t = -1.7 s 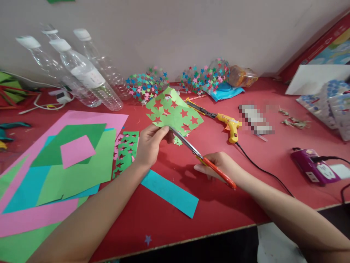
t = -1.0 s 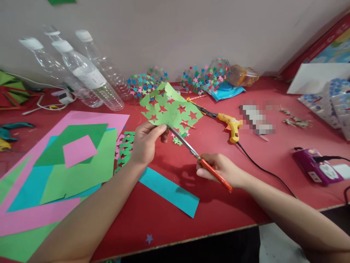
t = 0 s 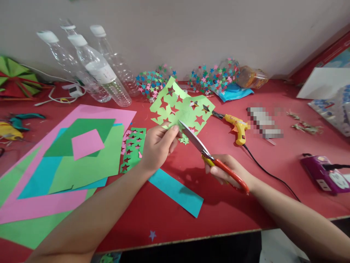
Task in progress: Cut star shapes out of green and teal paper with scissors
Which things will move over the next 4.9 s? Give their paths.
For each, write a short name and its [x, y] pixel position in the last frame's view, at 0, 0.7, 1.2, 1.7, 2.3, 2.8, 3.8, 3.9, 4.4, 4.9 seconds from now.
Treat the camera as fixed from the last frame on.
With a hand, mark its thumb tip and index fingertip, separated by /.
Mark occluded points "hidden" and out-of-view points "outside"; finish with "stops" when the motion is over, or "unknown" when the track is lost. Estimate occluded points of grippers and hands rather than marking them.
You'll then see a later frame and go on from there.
light green paper with star cutouts: [181, 109] [179, 110] [176, 110] [177, 109] [183, 108] [188, 112] [194, 117] stops
left hand: [177, 126]/[179, 142] [181, 129]/[185, 140] [182, 130]/[185, 141] [180, 129]/[184, 141] [170, 123]/[173, 137] [173, 123]/[175, 130] [176, 125]/[179, 132] [175, 125]/[178, 132] [174, 126]/[174, 134] [174, 124]/[173, 131]
right hand: [208, 171]/[211, 176] [204, 169]/[208, 184] [203, 168]/[208, 183] [204, 168]/[211, 181] [205, 168]/[209, 179] [205, 168]/[210, 178] [205, 171]/[214, 179] stops

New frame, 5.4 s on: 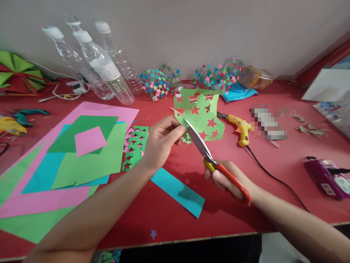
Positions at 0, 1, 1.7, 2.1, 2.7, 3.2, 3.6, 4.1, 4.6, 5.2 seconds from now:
light green paper with star cutouts: [199, 115] [199, 114] [195, 121] [190, 121] [188, 120] [188, 120] [187, 120] [187, 120] [187, 120] [199, 126]
left hand: [183, 127]/[180, 135] [186, 129]/[184, 137] [176, 123]/[177, 129] [179, 122]/[182, 127] [180, 126]/[182, 133] [181, 126]/[183, 134] [180, 125]/[182, 132] [180, 125]/[181, 132] [177, 125]/[181, 135] [182, 128]/[186, 137]
right hand: [211, 172]/[209, 180] [208, 171]/[214, 179] [209, 167]/[217, 177] [208, 168]/[217, 177] [210, 175]/[211, 178] [209, 174]/[216, 179] [209, 172]/[220, 178] [207, 171]/[221, 177] [211, 177]/[215, 179] [216, 175]/[214, 179]

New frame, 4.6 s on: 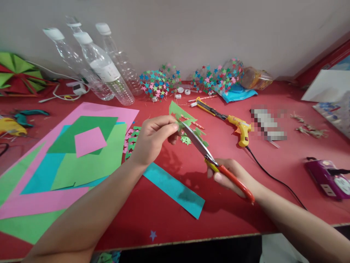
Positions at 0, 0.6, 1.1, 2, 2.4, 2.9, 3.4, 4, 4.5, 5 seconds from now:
scissors with red and yellow handles: [213, 161] [215, 162] [212, 161] [220, 150] [221, 143] [219, 150] [220, 147] [214, 147] stops
light green paper with star cutouts: [187, 121] [198, 127] [200, 126] [192, 134] [176, 138] [194, 163] [203, 161] [198, 163] [197, 165] [197, 166]
left hand: [176, 126]/[180, 136] [182, 129]/[186, 138] [185, 128]/[188, 137] [179, 123]/[181, 135] [159, 131]/[161, 141] [178, 154]/[179, 163] [188, 138]/[184, 143] [183, 133]/[183, 136] [183, 134]/[184, 137] [185, 129]/[185, 122]
right hand: [210, 178]/[215, 180] [215, 175]/[213, 180] [211, 171]/[212, 182] [218, 156]/[215, 169] [217, 146]/[215, 161] [205, 161]/[219, 173] [207, 161]/[220, 173] [206, 161]/[216, 172] unknown

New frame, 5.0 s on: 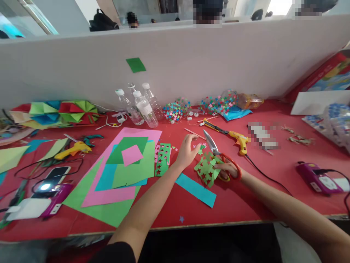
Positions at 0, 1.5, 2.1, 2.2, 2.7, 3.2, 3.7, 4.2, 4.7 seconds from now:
scissors with red and yellow handles: [220, 155] [220, 143] [215, 161] [213, 161] [213, 161] [213, 163] [213, 164] [210, 163] [209, 163]
light green paper with star cutouts: [208, 169] [208, 150] [187, 142] [186, 142] [185, 141] [188, 143] stops
left hand: [198, 143]/[197, 139] [207, 153]/[204, 155] [187, 147]/[183, 148] [187, 146]/[182, 148] [185, 146]/[182, 147] [187, 147]/[184, 151] stops
right hand: [214, 164]/[225, 171] [212, 152]/[220, 159] [210, 167]/[221, 168] [209, 169]/[222, 170] [209, 168]/[222, 173] [209, 169]/[221, 174] [208, 170]/[221, 173] [206, 168]/[215, 176] [205, 167]/[214, 175]

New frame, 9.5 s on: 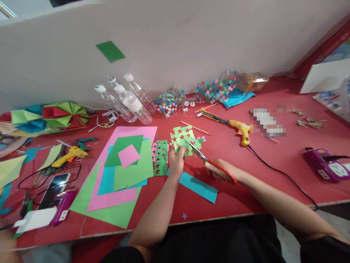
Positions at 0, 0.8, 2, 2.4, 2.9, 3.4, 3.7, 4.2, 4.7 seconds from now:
left hand: [184, 146]/[184, 150] [183, 147]/[182, 151] [185, 145]/[186, 149] [186, 145]/[186, 148] [177, 142]/[180, 145] [182, 144]/[181, 143] stops

